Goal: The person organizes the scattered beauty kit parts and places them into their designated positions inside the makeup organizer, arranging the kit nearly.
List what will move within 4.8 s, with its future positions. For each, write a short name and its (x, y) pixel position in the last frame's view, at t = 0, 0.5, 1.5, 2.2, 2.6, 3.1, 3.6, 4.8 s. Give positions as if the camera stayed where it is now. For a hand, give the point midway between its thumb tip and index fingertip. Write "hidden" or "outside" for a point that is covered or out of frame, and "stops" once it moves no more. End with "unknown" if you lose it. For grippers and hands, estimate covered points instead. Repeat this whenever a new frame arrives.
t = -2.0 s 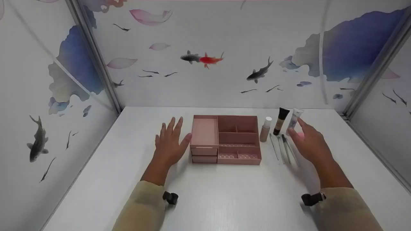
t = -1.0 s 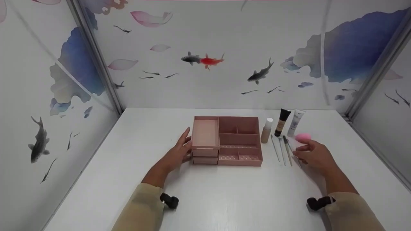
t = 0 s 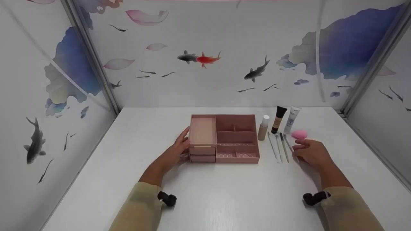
white makeup brush: (291, 149) (289, 142) (253, 132) (219, 122) (204, 121) (197, 126) (195, 132) (196, 131)
right hand: (295, 147) (291, 141) (255, 131) (222, 123) (207, 121) (201, 126) (201, 126) (249, 123)

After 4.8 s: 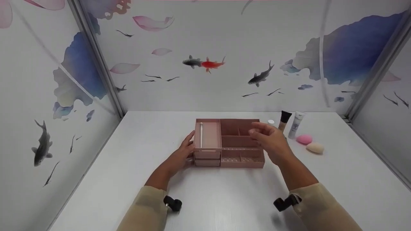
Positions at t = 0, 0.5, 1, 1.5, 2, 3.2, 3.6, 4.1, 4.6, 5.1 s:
beige makeup brush with dark tip: (289, 153) (289, 153) (289, 153) (289, 153) (290, 153) (292, 153) (293, 154) (292, 150) (287, 139) (266, 138)
right hand: (253, 128) (280, 132) (291, 138) (294, 143) (293, 148) (295, 150) (296, 151) (294, 146) (287, 138) (268, 136)

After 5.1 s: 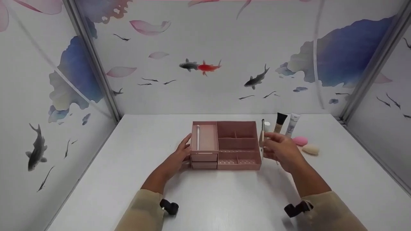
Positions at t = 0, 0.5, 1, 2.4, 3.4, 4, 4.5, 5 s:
beige makeup brush with dark tip: (263, 139) (241, 136) (220, 130) (202, 137) stops
right hand: (264, 138) (243, 134) (223, 129) (212, 130) (247, 129) (270, 132) (281, 137) (285, 142)

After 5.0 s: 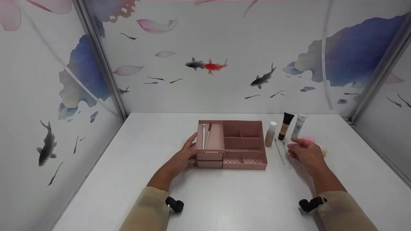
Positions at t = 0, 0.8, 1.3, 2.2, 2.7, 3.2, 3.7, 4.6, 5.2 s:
white makeup brush with round tip: (286, 155) (286, 155) (286, 153) (288, 153) (288, 151) (287, 145) (282, 139) (253, 146) (238, 140)
right hand: (291, 142) (287, 151) (286, 153) (290, 150) (290, 147) (287, 142) (282, 137) (254, 145) (240, 138)

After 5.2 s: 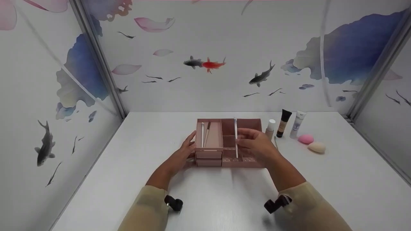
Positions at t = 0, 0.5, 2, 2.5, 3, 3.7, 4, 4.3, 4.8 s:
white makeup brush with round tip: (236, 138) (222, 129) (216, 134) stops
right hand: (239, 136) (225, 128) (243, 130) (263, 132) (277, 134) (284, 141) (285, 143) (283, 147) (280, 151)

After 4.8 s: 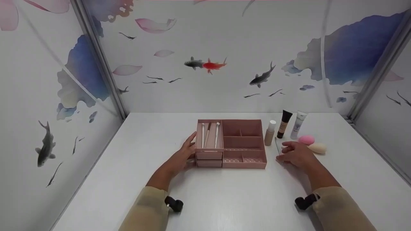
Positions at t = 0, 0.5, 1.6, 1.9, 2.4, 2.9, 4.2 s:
slim white makeup brush: (279, 150) (280, 150) (282, 144) (283, 138) (280, 133) (271, 133) (225, 134)
right hand: (280, 152) (281, 152) (284, 147) (283, 140) (280, 135) (271, 134) (228, 134)

